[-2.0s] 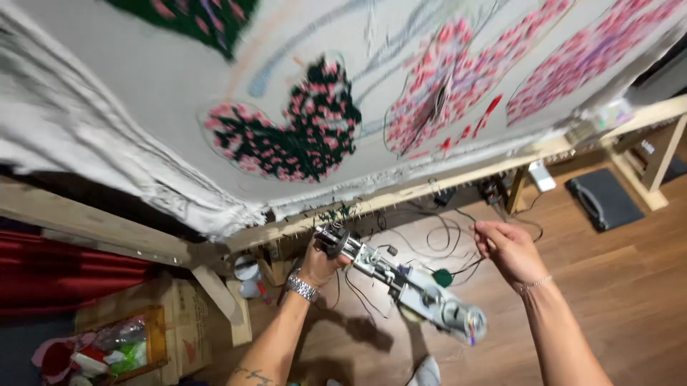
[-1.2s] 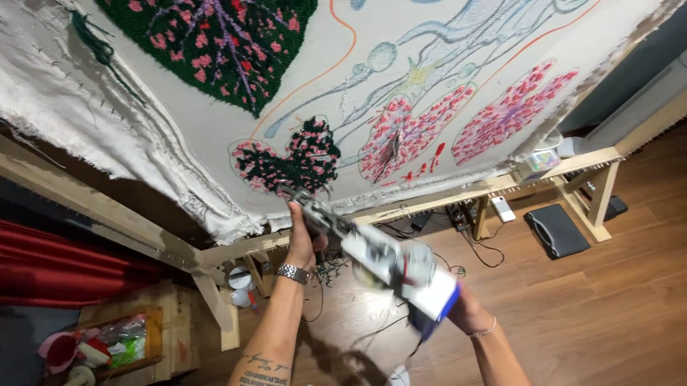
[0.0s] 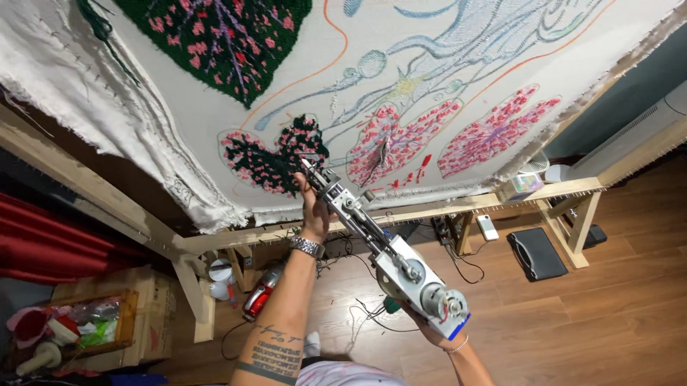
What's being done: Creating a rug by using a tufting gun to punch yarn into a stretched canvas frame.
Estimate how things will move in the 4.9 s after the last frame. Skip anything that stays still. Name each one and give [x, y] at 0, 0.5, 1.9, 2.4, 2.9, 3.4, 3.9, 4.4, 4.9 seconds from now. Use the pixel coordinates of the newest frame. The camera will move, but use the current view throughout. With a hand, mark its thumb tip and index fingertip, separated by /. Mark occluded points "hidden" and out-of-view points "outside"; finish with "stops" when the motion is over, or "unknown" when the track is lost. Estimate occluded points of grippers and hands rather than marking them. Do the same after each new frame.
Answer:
tufting gun: [392, 257] [319, 265] [307, 273] [316, 283] [314, 282] [313, 279] [312, 281] [313, 283] [310, 275]
dark green yarn strand: hidden [403, 253] [347, 216] [338, 200] [337, 203] [342, 207] [331, 204] [328, 202] [313, 219]
left hand: [297, 179]/[332, 194] [290, 160]/[309, 181] [323, 184]/[349, 206] [336, 197]/[345, 206] [333, 200]/[338, 211] [330, 199]/[334, 211] [329, 201]/[334, 213] [330, 199]/[340, 207] [324, 196]/[332, 209]
right hand: [404, 305]/[404, 286] [406, 252]/[400, 243] [352, 207]/[353, 205] [339, 201]/[339, 200] [340, 208]/[340, 200] [346, 201]/[349, 221] [337, 208]/[337, 203] [335, 202]/[329, 212] [316, 225]/[319, 219]

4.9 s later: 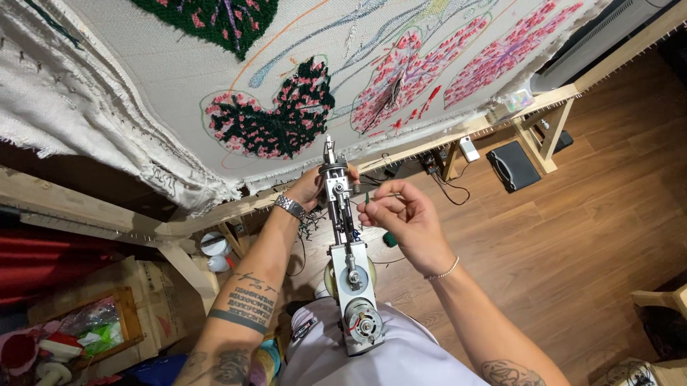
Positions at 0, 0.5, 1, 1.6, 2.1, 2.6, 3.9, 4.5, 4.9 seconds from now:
tufting gun: [349, 254] [351, 252] [349, 251] [350, 253] [351, 255] [356, 257] [400, 226] [401, 225] [395, 226]
dark green yarn strand: [367, 199] [360, 197] [360, 195] [357, 191] [356, 192] [369, 179] [384, 154] [385, 153] [378, 155]
thin wire yarn threader: [392, 96] [392, 96] [392, 96] [392, 96] [392, 96] [392, 96] [366, 107] [371, 105] [369, 116]
left hand: [342, 162]/[353, 174] [345, 165]/[355, 174] [344, 165]/[355, 176] [341, 161]/[355, 175] [346, 167]/[358, 176] [358, 159]/[375, 175] [371, 141]/[380, 149] [372, 136]/[379, 144] [363, 140]/[370, 144]
right hand: [374, 207]/[374, 198] [367, 201]/[384, 195] [368, 201]/[384, 194] [362, 199]/[357, 181] [365, 176]/[353, 181] [372, 152]/[372, 157] [380, 114]/[373, 108] [377, 113]/[370, 108] [376, 120]/[371, 120]

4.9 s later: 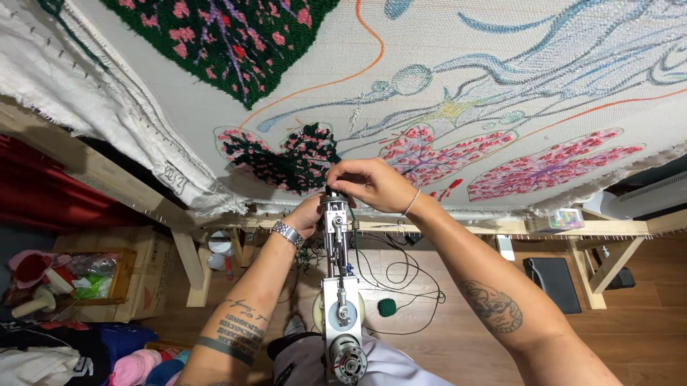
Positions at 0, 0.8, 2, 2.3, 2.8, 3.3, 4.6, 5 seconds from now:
tufting gun: [339, 285] [329, 281] [324, 281] [325, 280] [327, 281] [329, 282] [338, 281] [327, 279]
dark green yarn strand: [353, 214] [337, 215] [319, 198] [315, 194] [315, 198] [319, 205] [345, 201] [359, 195]
thin wire yarn threader: [327, 182] [317, 171] [314, 167] [314, 168] [317, 169] [285, 179] [344, 177] [397, 196]
left hand: [343, 196]/[352, 202] [322, 194]/[333, 197] [318, 195]/[328, 198] [317, 193]/[328, 193] [317, 197]/[324, 199] [320, 196]/[326, 199] [341, 190]/[350, 202] [327, 190]/[336, 192]
right hand: [333, 187]/[332, 186] [344, 187]/[341, 174] [327, 192]/[328, 186] [319, 184]/[321, 180] [319, 190]/[317, 180] [311, 194]/[308, 182] [357, 178]/[353, 180] [401, 193]/[401, 193]

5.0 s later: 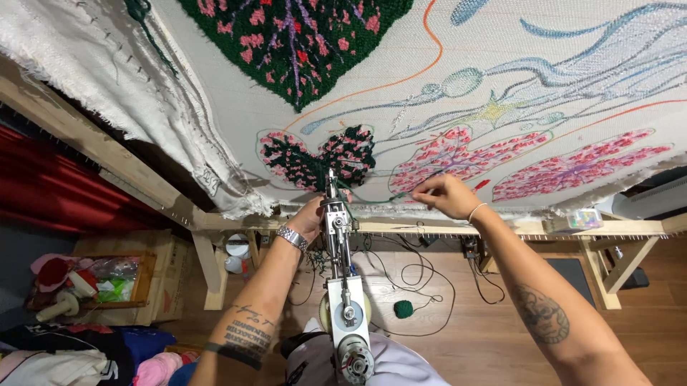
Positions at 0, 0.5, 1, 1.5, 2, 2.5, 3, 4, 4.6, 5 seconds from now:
tufting gun: [343, 283] [349, 285] [346, 284] [330, 289] [318, 290] [313, 287] [302, 286] [313, 284] [322, 269] [354, 235]
dark green yarn strand: [374, 200] [358, 210] [356, 194] [335, 211] [329, 215] [321, 237] [383, 230] [415, 233] [323, 217] [331, 284]
thin wire yarn threader: [413, 202] [386, 245] [373, 239] [457, 188] [438, 178] [418, 185] stops
left hand: [343, 195]/[352, 197] [349, 194]/[359, 197] [343, 195]/[348, 200] [326, 198]/[337, 196] [305, 197]/[331, 196] [303, 199]/[316, 186] [291, 195]/[313, 189] [298, 193]/[309, 205] [286, 191]/[305, 199] [281, 181]/[300, 195]
right hand: [415, 199]/[415, 198] [373, 211]/[369, 211] [376, 192]/[370, 192] [500, 151]/[503, 152] [468, 153]/[477, 152] [341, 250]/[340, 258] [448, 228]/[447, 243] [507, 234]/[501, 246] [376, 254]/[368, 242] [396, 323]/[383, 283]

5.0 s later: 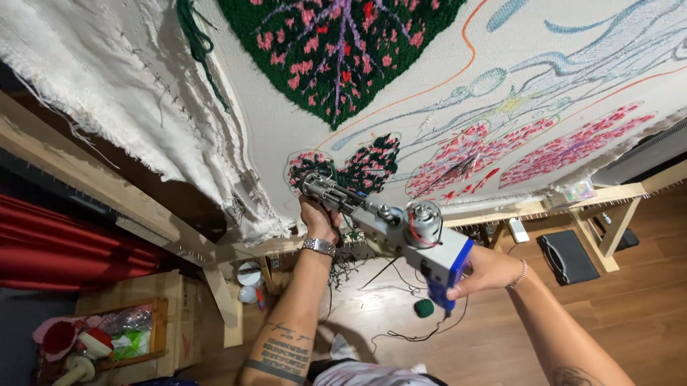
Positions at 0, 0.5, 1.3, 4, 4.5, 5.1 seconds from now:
tufting gun: [389, 225] [441, 201] [523, 230] [417, 80] [428, 85] [453, 73]
dark green yarn strand: [376, 277] [350, 155] [430, 197] [307, 80] [318, 74] [347, 44]
left hand: [302, 186]/[325, 197] [297, 198]/[349, 197] [454, 260]/[459, 248] [364, 128]/[365, 108] [370, 124]/[372, 108] [386, 110]/[393, 97]
right hand: [450, 299]/[425, 266] [484, 247]/[480, 236] [577, 271]/[559, 264] unknown

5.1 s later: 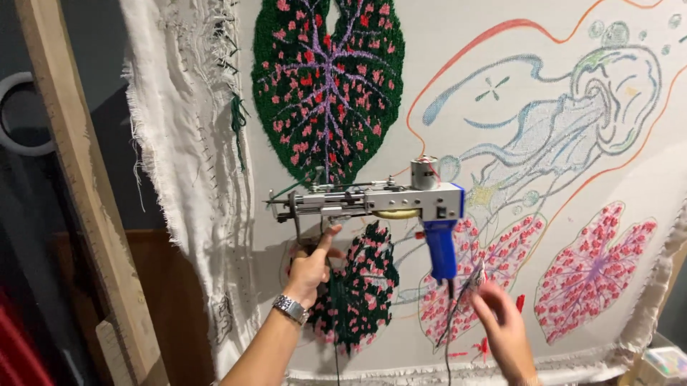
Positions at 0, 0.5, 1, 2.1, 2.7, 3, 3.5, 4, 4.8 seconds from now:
tufting gun: [378, 202] [433, 298] [468, 348] [467, 354] [461, 351] [445, 338] [428, 337] [431, 338] [433, 334]
dark green yarn strand: [292, 187] [358, 253] [410, 284] [417, 292] [414, 291] [405, 289] [394, 352] [406, 282] [394, 350]
left hand: [330, 233]/[340, 230] [370, 312]/[381, 304] [397, 342]/[398, 345] [393, 342]/[395, 362] [392, 341]/[394, 363] [384, 329]/[385, 350] [375, 321]/[363, 323] stops
right hand: [480, 304]/[482, 291] [470, 342]/[457, 345] outside outside outside outside outside/[426, 382] outside/[433, 384] outside/[437, 377]

